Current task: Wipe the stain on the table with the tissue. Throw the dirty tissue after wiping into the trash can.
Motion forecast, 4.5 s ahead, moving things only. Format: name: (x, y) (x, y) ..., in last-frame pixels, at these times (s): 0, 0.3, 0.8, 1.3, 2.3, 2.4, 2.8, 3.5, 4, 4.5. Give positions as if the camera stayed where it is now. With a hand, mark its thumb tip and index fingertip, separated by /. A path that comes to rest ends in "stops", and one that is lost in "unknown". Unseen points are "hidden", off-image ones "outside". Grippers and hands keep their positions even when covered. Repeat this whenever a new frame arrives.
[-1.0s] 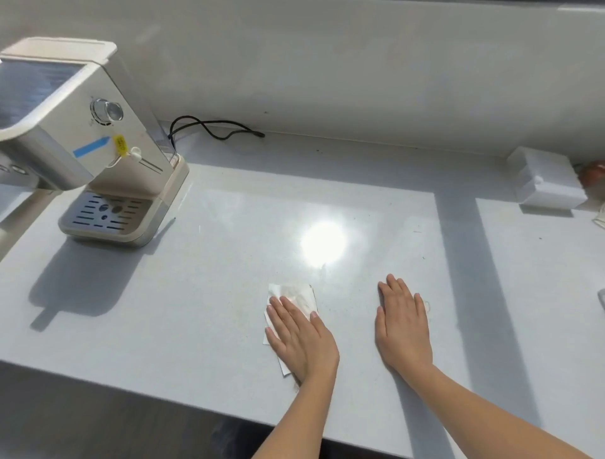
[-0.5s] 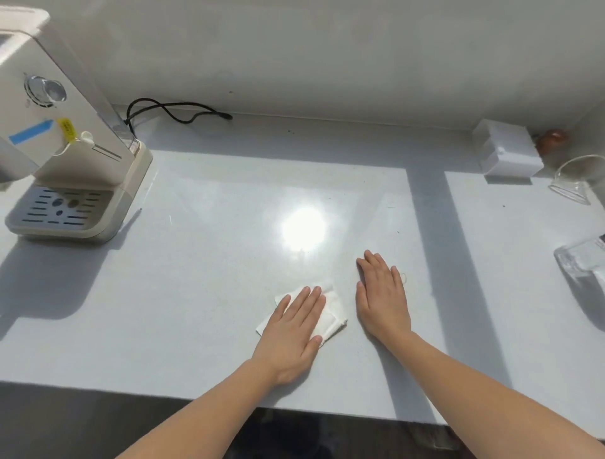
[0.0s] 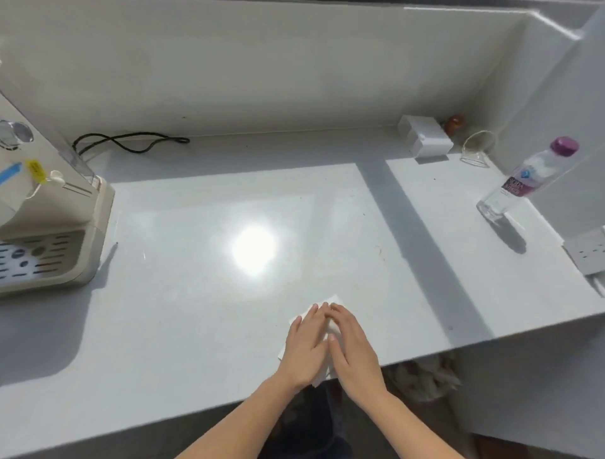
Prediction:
white paper tissue: (318, 339) (316, 339) (311, 335) (253, 386) (294, 363) (343, 334) (205, 338) (236, 403) (313, 442) outside
left hand: (326, 332)/(331, 299) (239, 308)/(241, 279) (195, 315)/(194, 288) (196, 316)/(194, 289) (196, 316)/(195, 290) (197, 316)/(196, 290) (171, 307)/(180, 293) (222, 402)/(231, 371) (294, 445)/(288, 418) (309, 452)/outside
right hand: (328, 332)/(322, 311) (316, 327)/(321, 319) (313, 326)/(321, 313) (240, 389)/(248, 352) (302, 381)/(283, 360) (343, 350)/(333, 326) (209, 352)/(195, 324) (251, 426)/(226, 407) (314, 424)/(304, 412) (314, 428)/(307, 430)

